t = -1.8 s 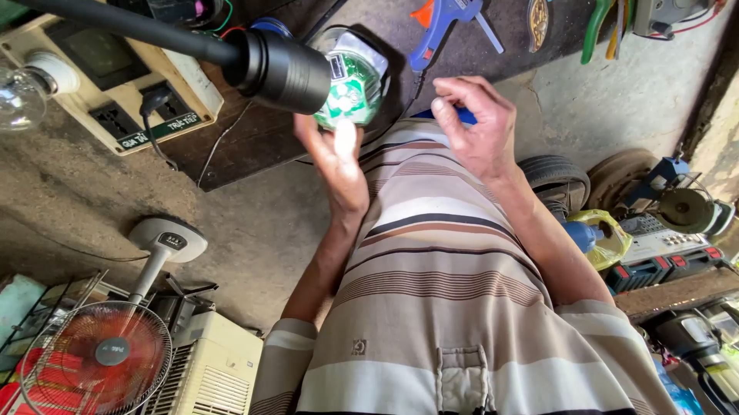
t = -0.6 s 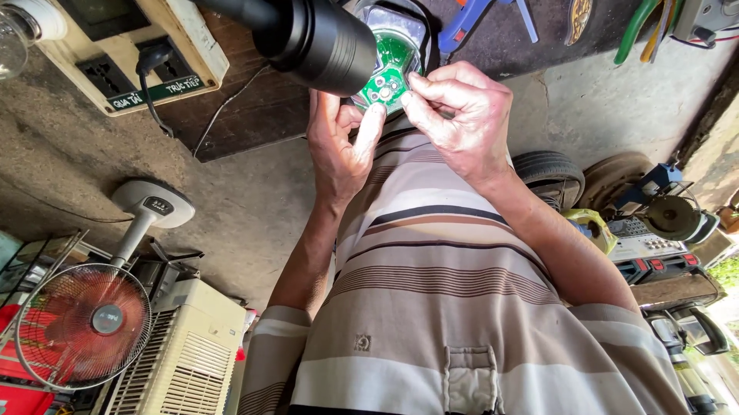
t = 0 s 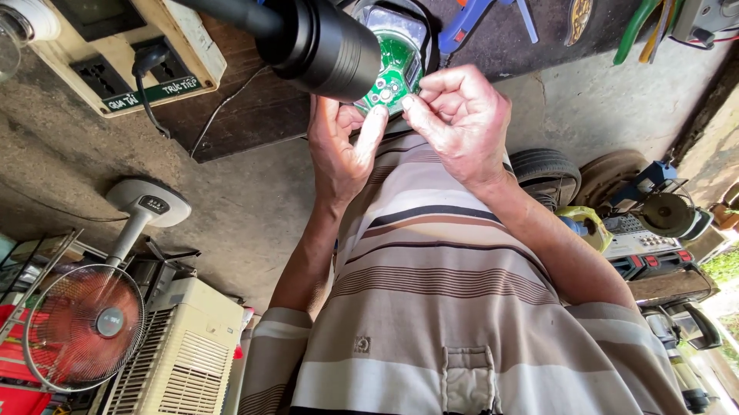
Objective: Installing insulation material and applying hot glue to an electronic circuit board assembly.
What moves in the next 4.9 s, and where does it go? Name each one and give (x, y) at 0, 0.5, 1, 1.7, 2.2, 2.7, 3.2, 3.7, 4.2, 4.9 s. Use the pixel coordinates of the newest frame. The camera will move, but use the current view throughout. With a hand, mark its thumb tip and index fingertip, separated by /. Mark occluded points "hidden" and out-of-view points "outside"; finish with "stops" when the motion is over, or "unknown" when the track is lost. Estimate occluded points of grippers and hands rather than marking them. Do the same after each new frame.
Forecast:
green circuit board assembly in round housing: (393, 65) (393, 67) (399, 67) (396, 66) (394, 65) (391, 57) (436, 60) stops
left hand: (381, 110)/(363, 86) (379, 111)/(357, 76) (380, 114)/(355, 72) (373, 104)/(345, 56) (369, 107)/(358, 69) (368, 96)/(358, 71) (370, 139)/(343, 94) (363, 143)/(354, 120) (601, 41)/(607, 15) outside
right hand: (406, 98)/(423, 89) (401, 81)/(430, 87) (398, 82)/(429, 89) (397, 102)/(427, 91) (396, 101)/(427, 91) (393, 101)/(424, 94) outside unknown

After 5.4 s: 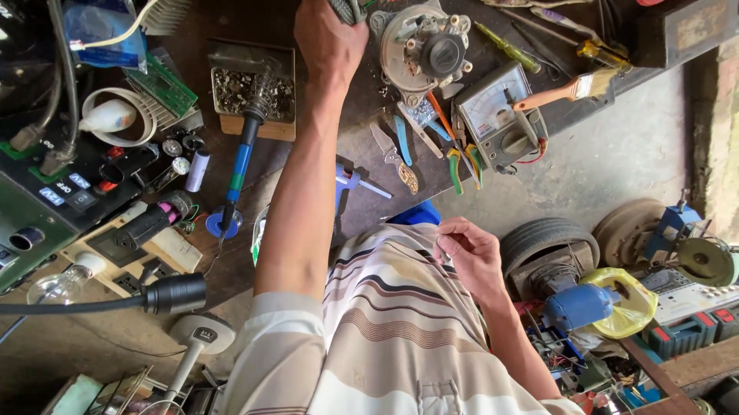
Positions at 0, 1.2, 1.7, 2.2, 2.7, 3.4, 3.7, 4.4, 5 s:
small gray insulation piece: (442, 249) (342, 267) (342, 273) (324, 282) (327, 277) (306, 283) (294, 275) (283, 258) (285, 264)
small gray insulation piece: hidden (366, 264) (364, 266) (347, 276) (347, 275) hidden hidden hidden hidden
left hand: (361, 1)/outside (333, 283)/(335, 280) (336, 291)/(338, 287) (329, 293)/(323, 274) (321, 287)/(329, 278) (294, 281)/(291, 272) (281, 274)/(277, 270) (276, 261)/(276, 262) (277, 260)/(274, 259)
right hand: (440, 241)/(436, 235) (357, 248)/(352, 245) (344, 249)/(340, 249) (326, 275)/(328, 267) (332, 272)/(330, 253) (310, 285)/(312, 288) (303, 280)/(304, 284) (309, 267)/(316, 272) (303, 262)/(318, 272)

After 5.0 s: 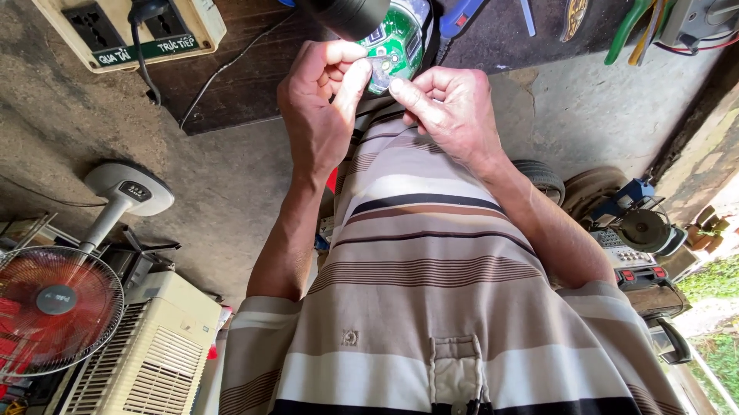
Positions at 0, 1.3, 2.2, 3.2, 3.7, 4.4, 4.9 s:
small gray insulation piece: (380, 71) (373, 100) (388, 79) (390, 77) (391, 80) (389, 81) (392, 75)
small gray insulation piece: hidden (424, 119) (446, 92) (449, 68) (447, 78) (445, 79) (456, 93)
left hand: (367, 62)/(366, 58) (364, 106)/(355, 84) (375, 84)/(366, 82) (375, 85)/(357, 68) (373, 85)/(370, 77) (381, 83)/(371, 83) (380, 95)/(371, 81)
right hand: (394, 83)/(403, 109) (382, 119)/(383, 109) (408, 75)/(414, 88) (405, 57)/(417, 60) (406, 64)/(416, 61) (398, 71)/(416, 60) (448, 54)/(429, 57)

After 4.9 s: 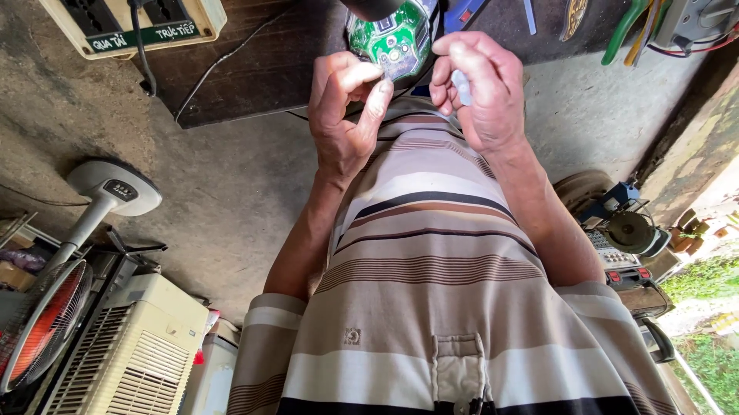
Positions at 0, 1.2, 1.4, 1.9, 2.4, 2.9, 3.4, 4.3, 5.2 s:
small gray insulation piece: (461, 86) (466, 119) (455, 125) (420, 95) (422, 73) (406, 61) (389, 49) (387, 47) (394, 43)
left hand: (386, 86)/(378, 71) (453, 141)/(459, 115) (445, 131)/(445, 109) (411, 115)/(401, 96) (416, 110)/(404, 95) (382, 75)/(364, 61) (386, 75)/(366, 62) (385, 74)/(378, 65) (374, 78)/(377, 57)
right hand: (454, 46)/(435, 50) (585, 114)/(504, 41) (563, 107)/(494, 40) (427, 116)/(429, 105) (432, 80)/(430, 78) (410, 24)/(407, 26) (414, 29)/(398, 34) (408, 31)/(398, 36) (413, 46)/(406, 26)

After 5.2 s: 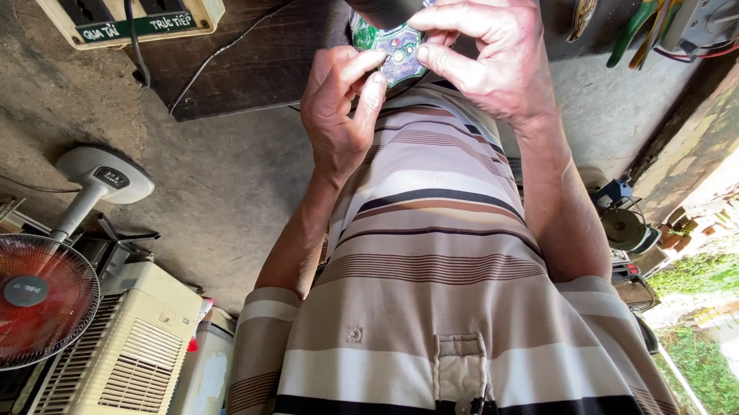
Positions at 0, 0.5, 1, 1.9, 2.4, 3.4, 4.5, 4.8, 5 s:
left hand: (377, 77)/(381, 55) (379, 75)/(381, 55) (375, 71)/(382, 56) (374, 71)/(382, 56) (374, 69)/(380, 53) (381, 71)/(380, 53) (382, 72)/(373, 51) (384, 75)/(359, 50) (381, 72)/(359, 36)
right hand: (418, 44)/(412, 24) (430, 73)/(422, 15) (400, 56)/(400, 47) (415, 66)/(423, 27) (413, 57)/(411, 46) (414, 44)/(411, 22) (414, 40)/(412, 23) (414, 45)/(413, 24) (415, 48)/(414, 23)

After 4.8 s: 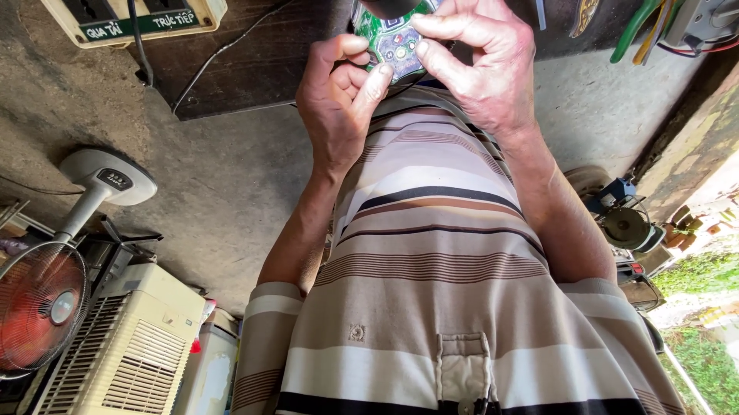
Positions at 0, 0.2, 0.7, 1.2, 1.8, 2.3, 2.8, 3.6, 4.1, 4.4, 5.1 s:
small gray insulation piece: (396, 40) (396, 38) (396, 39) (399, 38) (399, 38) (399, 38) (399, 39) outside outside outside outside
left hand: (388, 70)/(363, 45) (385, 66)/(362, 30) (386, 62)/(364, 32) (388, 75)/(360, 33) (392, 69)/(363, 25) (384, 65)/(362, 19) (395, 74)/(359, 21) (401, 75)/(361, 32) (401, 80)/(370, 61) (403, 77)/(376, 61) (392, 63)/(370, 50)
right hand: (418, 40)/(417, 18) (419, 42)/(418, 17) (409, 57)/(418, 20) (407, 61)/(435, 13) (405, 59)/(437, 7) (406, 60)/(438, 3) (409, 50)/(418, 4) (473, 0)/outside outside outside outside

